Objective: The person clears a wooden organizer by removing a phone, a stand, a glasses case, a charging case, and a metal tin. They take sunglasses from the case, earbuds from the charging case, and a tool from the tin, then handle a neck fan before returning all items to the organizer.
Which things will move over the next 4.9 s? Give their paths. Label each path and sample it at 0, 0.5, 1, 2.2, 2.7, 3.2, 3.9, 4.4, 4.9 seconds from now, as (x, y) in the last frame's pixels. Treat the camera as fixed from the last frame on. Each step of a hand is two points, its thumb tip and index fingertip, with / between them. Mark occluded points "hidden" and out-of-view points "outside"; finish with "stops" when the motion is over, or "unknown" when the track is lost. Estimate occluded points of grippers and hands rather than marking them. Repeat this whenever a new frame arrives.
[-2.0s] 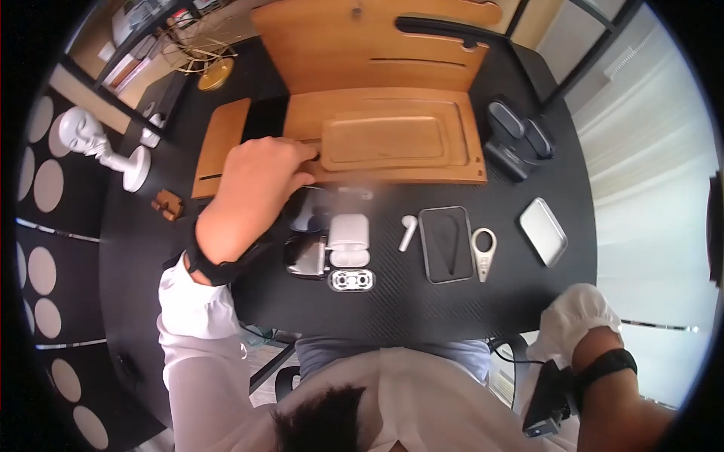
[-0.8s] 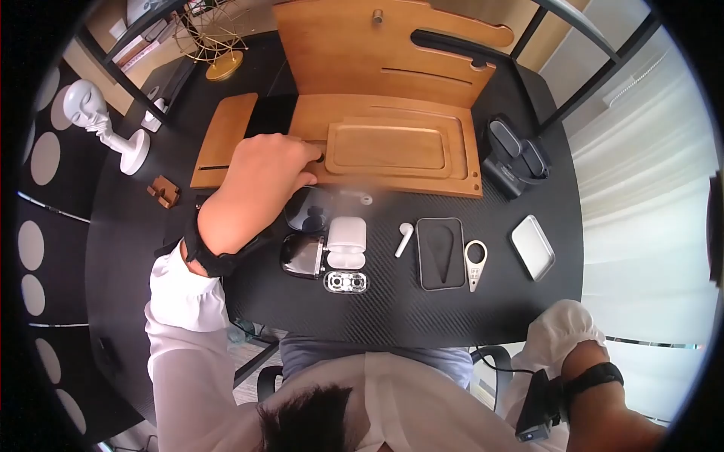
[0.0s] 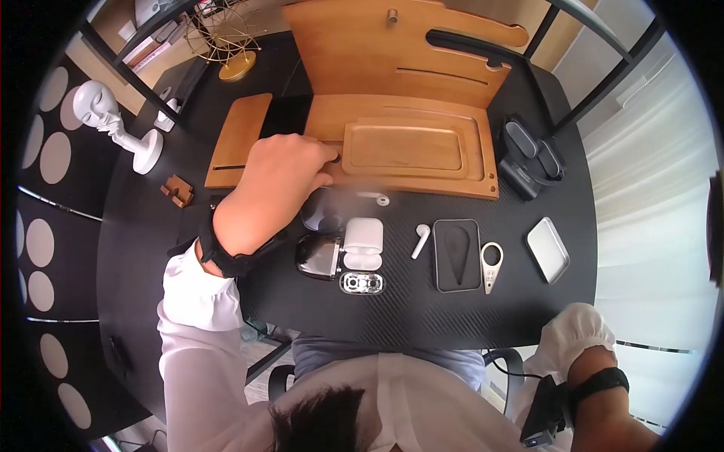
white earbud charging case: (363, 242) (363, 242) (363, 242) (336, 111) (362, 166) (366, 172) (364, 152) (369, 150) (374, 130)
white earbud: (376, 198) (376, 198) hidden (394, 206) (405, 187) (389, 172) (397, 157) (385, 169) (370, 147)
left hand: (320, 181)/(327, 155) (321, 181)/(326, 156) (347, 257)/(393, 251) (344, 158)/(361, 82) (355, 194)/(398, 134) (369, 204)/(396, 150) (377, 194)/(391, 117) (380, 190)/(385, 114) (379, 178)/(381, 102)

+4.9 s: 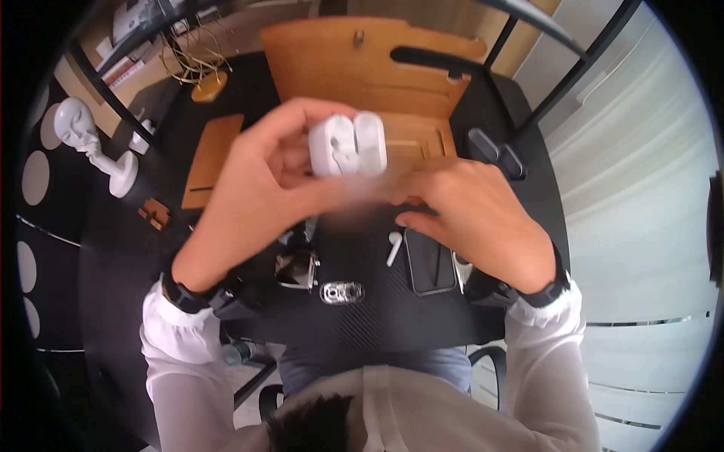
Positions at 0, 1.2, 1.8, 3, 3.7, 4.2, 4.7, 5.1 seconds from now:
white earbud charging case: (346, 146) (350, 173) (350, 163) (366, 148) (344, 149) (364, 158) (368, 158) (373, 163)
white earbud: (394, 247) (381, 186) (360, 183) hidden hidden hidden hidden hidden
small wooden tray: (405, 149) (405, 149) (405, 149) (405, 149) (405, 149) (405, 149) (354, 166) (356, 161)
left hand: (353, 189)/(352, 120) (353, 207)/(366, 148) (359, 200)/(363, 133) (286, 201)/(288, 183) (314, 298)/(335, 264) (333, 304)/(345, 279) (335, 299)/(341, 281) (340, 282)/(347, 243)
right hand: (413, 217)/(412, 199) (394, 202)/(390, 177) (405, 157)/(388, 113) (376, 162)/(370, 132) (355, 160)/(340, 137) (380, 168)/(363, 142) (385, 167)/(372, 141) (385, 171)/(373, 145)

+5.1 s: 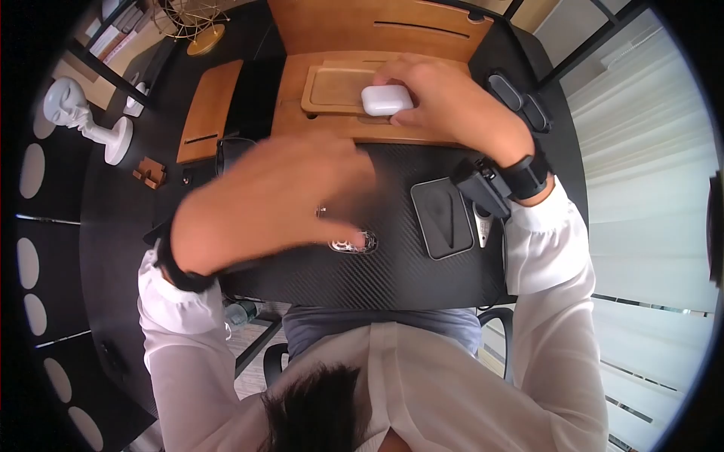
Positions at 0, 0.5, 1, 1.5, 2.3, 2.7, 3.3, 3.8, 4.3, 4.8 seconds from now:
white earbud charging case: (386, 99) (398, 73) (387, 74) hidden hidden (383, 73) stops
small wooden tray: (368, 90) (346, 89) (280, 56) (331, 64) (420, 54) (422, 48) stops
black and chrome shaver body: (301, 219) (301, 219) (301, 219) (301, 219) (301, 219) (301, 219) (301, 219) (318, 224) (337, 193) (335, 158)
oval chrome shaver head: (354, 243) (354, 243) (354, 243) (354, 243) (354, 243) (354, 243) (354, 243) (369, 213) (360, 171) (351, 150)
left hand: (347, 230)/(356, 184) (297, 60)/(301, 45) (212, 40)/(234, 6) (257, 47)/(268, 11) (338, 88)/(352, 58) (344, 85)/(353, 53) (293, 244)/(301, 187) (305, 237)/(313, 190) (330, 213)/(338, 146) (331, 183)/(341, 117)
right hand: (399, 109)/(385, 82) (393, 93)/(401, 72) (398, 92)/(398, 65) (412, 47)/(420, 74) (473, 47)/(471, 66) (474, 47)/(474, 60) (418, 156)/(452, 131) (385, 226)/(388, 201) (363, 204)/(369, 188) (343, 162)/(358, 160)

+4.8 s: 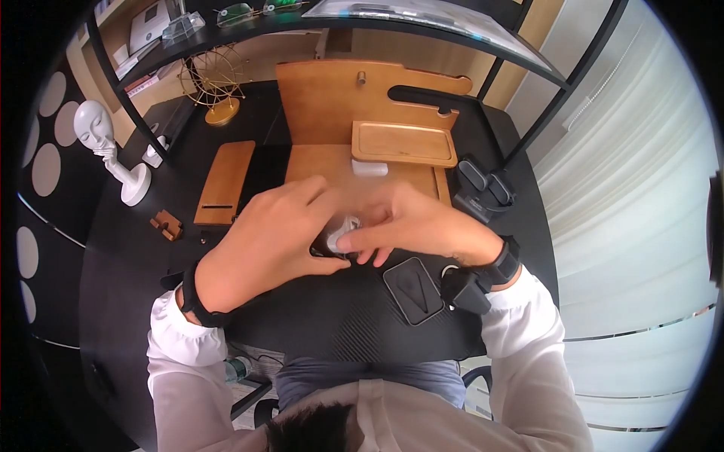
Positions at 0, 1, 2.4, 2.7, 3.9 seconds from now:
black and chrome shaver body: (333, 240) (379, 188) (369, 188) stops
oval chrome shaver head: (344, 234) hidden (370, 200) stops
silver teardrop ring tool: (449, 280) (449, 280) (449, 280) (449, 280) (413, 303)
left hand: (328, 258)/(337, 210) (342, 266)/(358, 210) (339, 275)/(363, 210) (381, 345)/(381, 277) (418, 331)/(391, 273)
right hand: (338, 244)/(348, 242) (370, 200)/(380, 188) (423, 213)/(426, 185) (469, 263)/(476, 245) (413, 315)/(431, 297)

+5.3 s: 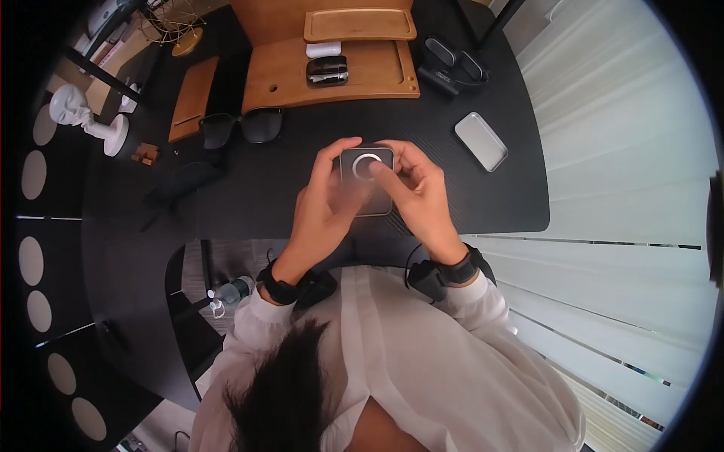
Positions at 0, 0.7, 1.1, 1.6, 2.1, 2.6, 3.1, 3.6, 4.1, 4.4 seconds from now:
metal tin base with black foam insert: (366, 181) (380, 100) (351, 87) (343, 91) (352, 98) (366, 112) (364, 104) (381, 110) (388, 108) (389, 93)
silver teardrop ring tool: (366, 175) (382, 88) (349, 76) (339, 78) (352, 84) (369, 96) hidden hidden hidden hidden
silver tin lid: (481, 141) (481, 141) (476, 131) (433, 80) (411, 97) (400, 98) (385, 97) (381, 101) (388, 96) (385, 76)
left hand: (363, 189)/(350, 140) (374, 82)/(381, 58) (338, 65)/(343, 57) (329, 64)/(331, 56) (340, 71)/(343, 64) (358, 88)/(359, 79) (376, 103)/(369, 77) (372, 100)/(370, 71) (352, 81)/(365, 88) (356, 93)/(362, 88)
right hand: (372, 167)/(373, 150) (398, 62)/(393, 63) (460, 148)/(483, 111) (452, 52)/(409, 62) (415, 73)/(401, 76) (405, 77)/(394, 78) (386, 86)/(385, 71) (392, 91)/(389, 67) (383, 110)/(387, 80) (400, 85)/(407, 67)

